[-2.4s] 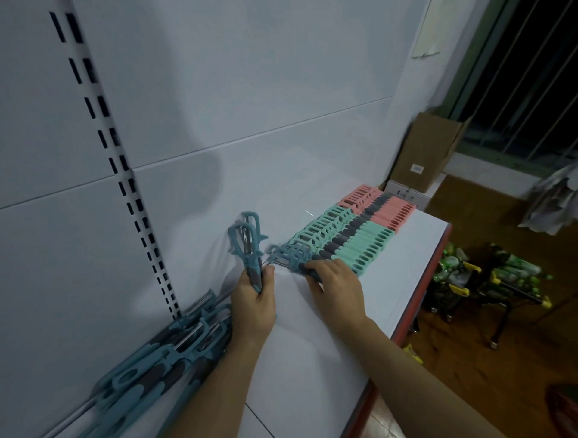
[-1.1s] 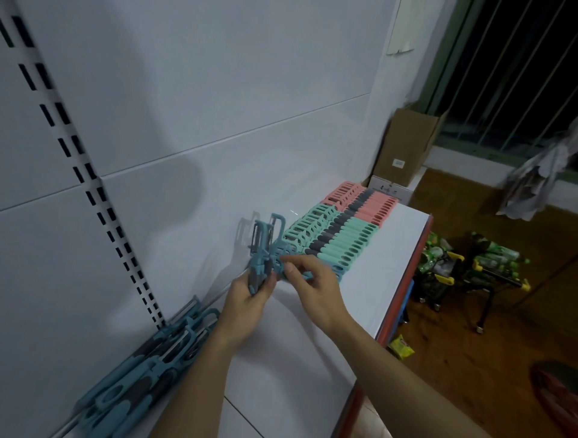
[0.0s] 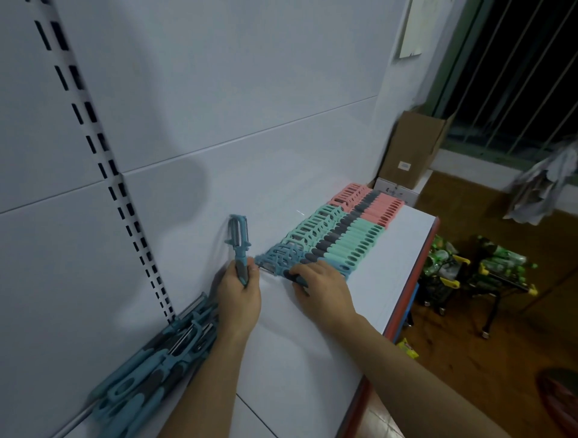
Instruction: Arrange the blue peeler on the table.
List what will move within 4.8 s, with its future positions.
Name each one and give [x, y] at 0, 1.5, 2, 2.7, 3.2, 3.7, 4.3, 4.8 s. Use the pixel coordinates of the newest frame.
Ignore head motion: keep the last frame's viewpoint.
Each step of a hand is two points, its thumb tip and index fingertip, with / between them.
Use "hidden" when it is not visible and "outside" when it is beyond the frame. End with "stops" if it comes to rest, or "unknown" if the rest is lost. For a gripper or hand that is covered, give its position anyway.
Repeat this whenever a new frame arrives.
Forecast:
blue peeler: hidden [295, 251] [287, 281] [283, 283] hidden hidden hidden hidden
blue peeler: hidden [231, 246] [237, 248] [249, 254] [279, 254] [276, 276] [269, 288] [270, 290]
left hand: [251, 261]/[255, 270] [242, 271]/[246, 273] [241, 268]/[250, 269] [250, 270]/[255, 275] [276, 287]/[289, 277] [253, 313]/[250, 298] [263, 320]/[254, 296] [259, 312]/[254, 293]
right hand: [299, 283]/[292, 274] [300, 259]/[294, 260] [294, 288]/[291, 283] [288, 287]/[285, 280] [275, 256]/[276, 273] [286, 283]/[279, 268] [280, 294]/[274, 290] [281, 297]/[276, 291]

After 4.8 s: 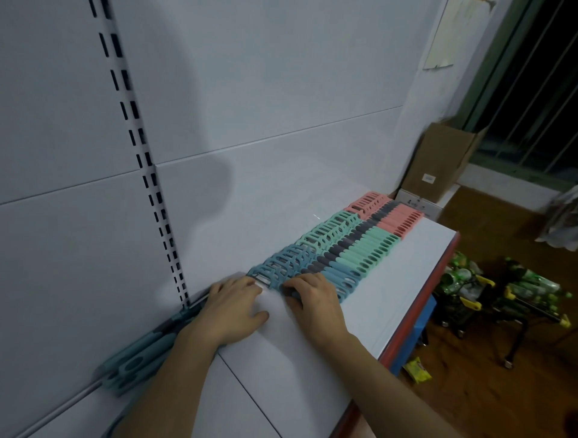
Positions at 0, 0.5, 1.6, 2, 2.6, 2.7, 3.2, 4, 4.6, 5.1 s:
large bunch of blue peelers: [149, 354] [187, 354] [226, 281] [223, 278] [238, 273] [241, 273] [237, 274] [212, 271] [213, 279] [226, 277]
blue peeler: hidden hidden [285, 285] [283, 284] [280, 291] [278, 292] [279, 296] hidden hidden hidden
blue peeler: hidden hidden hidden hidden hidden hidden hidden [276, 269] [271, 298] [273, 300]
left hand: [268, 308]/[264, 289] [200, 357]/[187, 314] [246, 299]/[241, 285] [242, 296]/[229, 277] [249, 299]/[245, 292] [252, 301]/[246, 296] [256, 299]/[251, 286] [235, 288]/[230, 282] [231, 296]/[236, 284] [238, 299]/[234, 294]
right hand: [290, 295]/[286, 289] [238, 325]/[245, 333] [285, 283]/[278, 293] [284, 306]/[290, 277] [288, 297]/[285, 290] [287, 297]/[283, 292] [284, 300]/[283, 292] [284, 286]/[277, 282] [286, 307]/[282, 301] [285, 307]/[279, 298]

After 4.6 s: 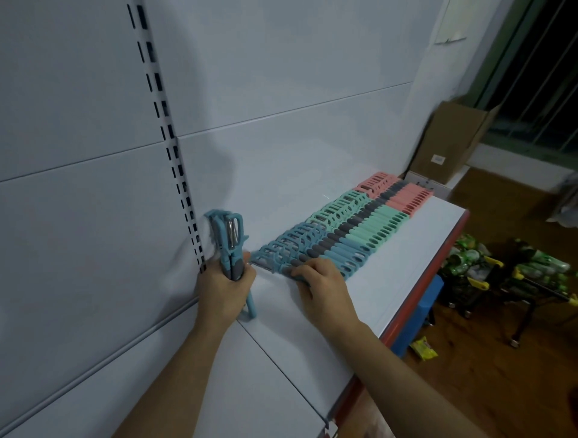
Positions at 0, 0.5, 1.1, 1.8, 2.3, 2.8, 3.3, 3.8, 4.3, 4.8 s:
large bunch of blue peelers: [231, 251] [242, 251] [260, 260] [238, 248] [241, 247] [245, 247] [248, 252] [230, 245] [219, 251] [225, 245]
blue peeler: hidden hidden [273, 260] [289, 256] [280, 277] [279, 277] [283, 277] hidden hidden hidden
blue peeler: hidden hidden hidden hidden hidden hidden hidden [290, 253] [276, 269] [274, 282]
left hand: [247, 268]/[251, 256] [253, 272]/[249, 267] [284, 285]/[285, 265] [249, 265]/[245, 271] [244, 266]/[235, 276] [247, 269]/[240, 275] [270, 278]/[264, 264] [252, 255]/[254, 267] [237, 260]/[241, 260] [232, 257]/[225, 254]
right hand: [300, 278]/[295, 273] [298, 279]/[292, 271] [275, 265]/[271, 265] [297, 271]/[298, 254] [288, 284]/[282, 278] [286, 281]/[281, 278] [278, 273]/[280, 268] [293, 253]/[284, 260] [285, 282]/[285, 268] [282, 287]/[280, 282]

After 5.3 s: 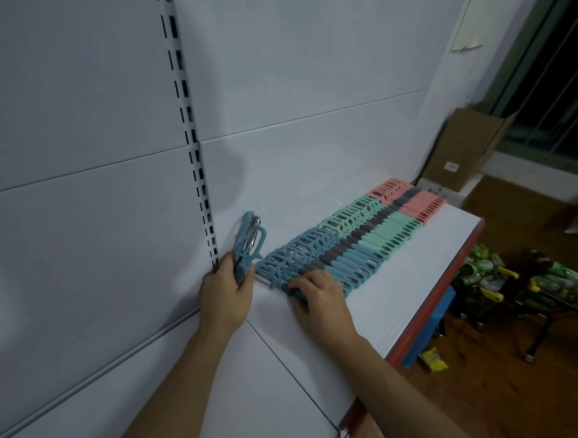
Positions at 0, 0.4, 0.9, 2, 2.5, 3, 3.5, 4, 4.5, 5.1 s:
large bunch of blue peelers: [247, 248] [245, 247] [263, 263] [215, 258] [228, 256] [229, 256] hidden hidden hidden hidden
blue peeler: hidden hidden [286, 263] [277, 288] [275, 290] [274, 293] hidden hidden hidden hidden
blue peeler: hidden hidden hidden hidden hidden hidden [263, 271] [278, 267] [269, 292] [269, 298]
blue peeler: hidden hidden hidden hidden hidden hidden [237, 274] [216, 263] [218, 265] [230, 268]
left hand: [251, 263]/[244, 257] [257, 260]/[251, 267] [275, 264]/[285, 275] [227, 263]/[234, 271] [233, 271]/[237, 270] [236, 269]/[236, 280] [258, 292]/[268, 299] [220, 271]/[223, 285] [222, 275]/[228, 281] [231, 276]/[229, 282]
right hand: [294, 294]/[290, 286] [289, 293]/[289, 286] [287, 263]/[288, 281] [290, 301]/[284, 292] [282, 294]/[278, 290] [279, 298]/[279, 290] [259, 273]/[250, 279] [289, 287]/[284, 258] [281, 303]/[278, 297] [286, 312]/[275, 301]

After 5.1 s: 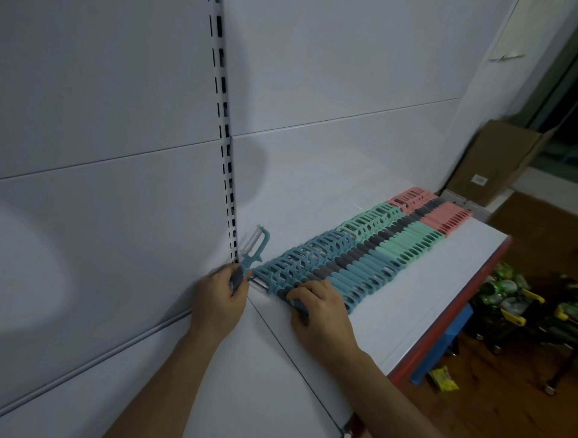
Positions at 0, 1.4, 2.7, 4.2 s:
blue peeler: [247, 262] [285, 272] [281, 309] [281, 309]
left hand: [248, 270]/[246, 275] [226, 272]/[234, 277] [248, 295]/[244, 275] [212, 332]/[209, 306]
right hand: [299, 310]/[289, 298] [301, 291]/[297, 278] [298, 329]/[308, 298] [317, 345]/[324, 310]

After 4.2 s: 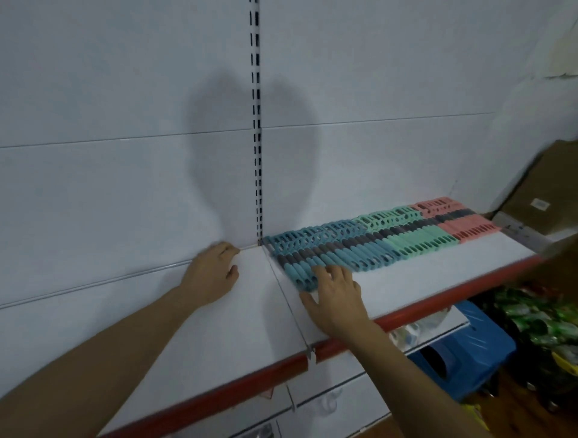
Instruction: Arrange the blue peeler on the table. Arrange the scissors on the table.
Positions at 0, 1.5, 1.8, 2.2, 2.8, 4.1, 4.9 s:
left hand: [232, 269]/[234, 253] outside outside outside outside outside outside
right hand: [302, 288]/[315, 269] outside outside outside outside outside outside

